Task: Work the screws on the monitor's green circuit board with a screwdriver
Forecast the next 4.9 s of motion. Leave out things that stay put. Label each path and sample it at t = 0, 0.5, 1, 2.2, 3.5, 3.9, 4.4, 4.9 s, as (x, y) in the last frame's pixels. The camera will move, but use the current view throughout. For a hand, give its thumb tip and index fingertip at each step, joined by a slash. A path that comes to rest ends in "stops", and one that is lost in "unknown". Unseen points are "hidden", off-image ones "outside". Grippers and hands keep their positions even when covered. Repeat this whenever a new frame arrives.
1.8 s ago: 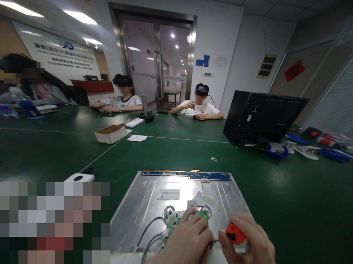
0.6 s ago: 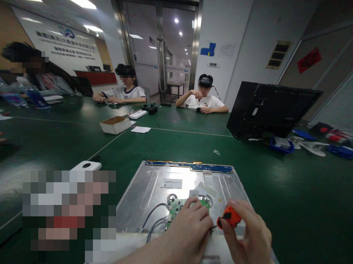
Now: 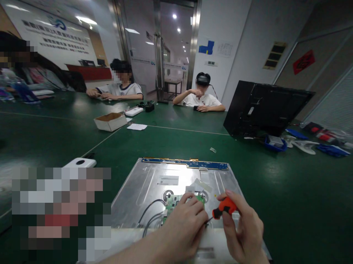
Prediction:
right hand: (227, 216)/(225, 195) (221, 213)/(224, 198) (220, 211)/(224, 199) (222, 215)/(221, 195) (221, 216)/(221, 196) (220, 211)/(225, 200) (224, 212)/(218, 197) (223, 214)/(219, 197)

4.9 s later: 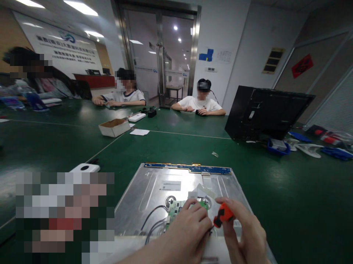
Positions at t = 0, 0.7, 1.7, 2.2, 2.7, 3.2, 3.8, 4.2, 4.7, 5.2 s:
orange-handled screwdriver: (223, 214) (224, 215) (228, 217) (228, 217) (227, 218) (232, 221) (225, 217) (229, 217) (234, 224) (227, 219)
right hand: (227, 220)/(222, 203) (226, 223)/(223, 205) (226, 217)/(228, 207) (227, 216)/(226, 206) (224, 217)/(224, 213) (226, 221)/(235, 217) (232, 222)/(228, 211) (227, 216)/(230, 213) (223, 224)/(239, 218) (227, 223)/(230, 212)

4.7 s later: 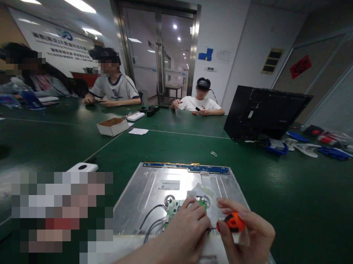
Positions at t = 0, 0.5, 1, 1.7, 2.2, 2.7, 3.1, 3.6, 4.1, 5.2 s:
orange-handled screwdriver: (233, 222) (226, 218) (228, 217) (230, 217) (234, 216) (226, 211) (230, 218) (236, 225) (223, 213) (232, 216)
left hand: (207, 236)/(212, 236) (207, 234)/(214, 232) (207, 233)/(213, 233) (208, 233)/(215, 233) (207, 235)/(214, 233) (208, 234)/(214, 232) (208, 233)/(215, 231) (207, 234)/(212, 233) (208, 234)/(213, 232) (207, 231)/(214, 226)
right hand: (222, 222)/(237, 217) (225, 222)/(228, 210) (224, 222)/(232, 211) (224, 220)/(240, 210) (224, 215)/(239, 208) (226, 215)/(231, 204) (226, 213)/(230, 212) (224, 223)/(233, 214) (225, 216)/(222, 201) (226, 217)/(239, 209)

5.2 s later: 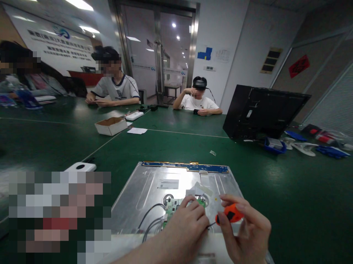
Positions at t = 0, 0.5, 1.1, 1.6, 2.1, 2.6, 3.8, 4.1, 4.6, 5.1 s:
orange-handled screwdriver: (229, 214) (231, 212) (223, 209) (225, 212) (229, 217) (221, 208) (222, 206) (224, 208) (220, 210) (220, 209)
right hand: (224, 215)/(237, 208) (222, 214)/(237, 205) (224, 216)/(225, 200) (224, 219)/(229, 205) (221, 217)/(242, 211) (224, 217)/(225, 199) (223, 217)/(225, 196) (222, 210)/(226, 198) (220, 214)/(222, 201) (221, 220)/(221, 198)

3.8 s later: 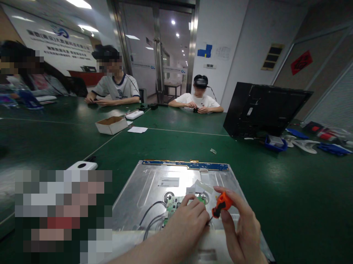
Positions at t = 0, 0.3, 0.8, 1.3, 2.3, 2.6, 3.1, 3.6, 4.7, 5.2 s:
orange-handled screwdriver: (222, 204) (224, 205) (220, 207) (220, 206) (229, 209) (230, 209) (225, 208) (225, 208) (229, 214) (215, 203)
left hand: (208, 223)/(209, 220) (209, 224)/(210, 219) (209, 224)/(211, 219) (210, 224)/(208, 218) (206, 224)/(209, 222) (206, 226)/(210, 222) (206, 232)/(210, 225) (206, 234)/(212, 224) (144, 223)/(150, 207) unknown
right hand: (222, 214)/(225, 193) (222, 208)/(225, 196) (220, 211)/(221, 198) (221, 217)/(221, 195) (228, 219)/(228, 200) (227, 221)/(230, 200) (224, 218)/(228, 198) (222, 220)/(224, 200) (227, 215)/(221, 211) (212, 202)/(210, 206)

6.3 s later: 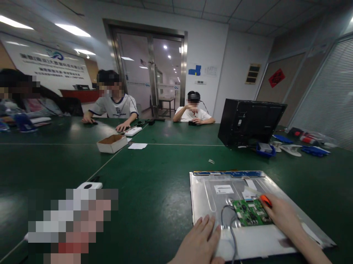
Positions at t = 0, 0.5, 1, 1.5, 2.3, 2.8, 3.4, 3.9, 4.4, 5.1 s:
orange-handled screwdriver: (265, 201) (288, 203) (293, 211) (293, 204) (270, 184) (266, 181) (290, 198) (283, 190) (261, 195) (291, 189)
silver monitor panel with green circuit board: (244, 205) (256, 194) (256, 194) (257, 194) (272, 188) (272, 188) (276, 188) (279, 189) (290, 188) (305, 181)
left hand: outside/(221, 229) (247, 244)/(239, 215) (247, 243)/(240, 215) (249, 241)/(240, 214) (274, 227)/(261, 205) (275, 225)/(242, 190) (273, 236)/(245, 193) (275, 237)/(250, 194) (276, 235)/(257, 205) (257, 245)/(255, 239)
right hand: (262, 200)/(260, 203) (280, 201)/(281, 206) (287, 212)/(283, 211) (287, 204)/(285, 204) (264, 185)/(267, 189) (263, 182)/(263, 185) (281, 199)/(281, 204) (275, 192)/(278, 195) (254, 192)/(254, 195) (290, 190)/(291, 196)

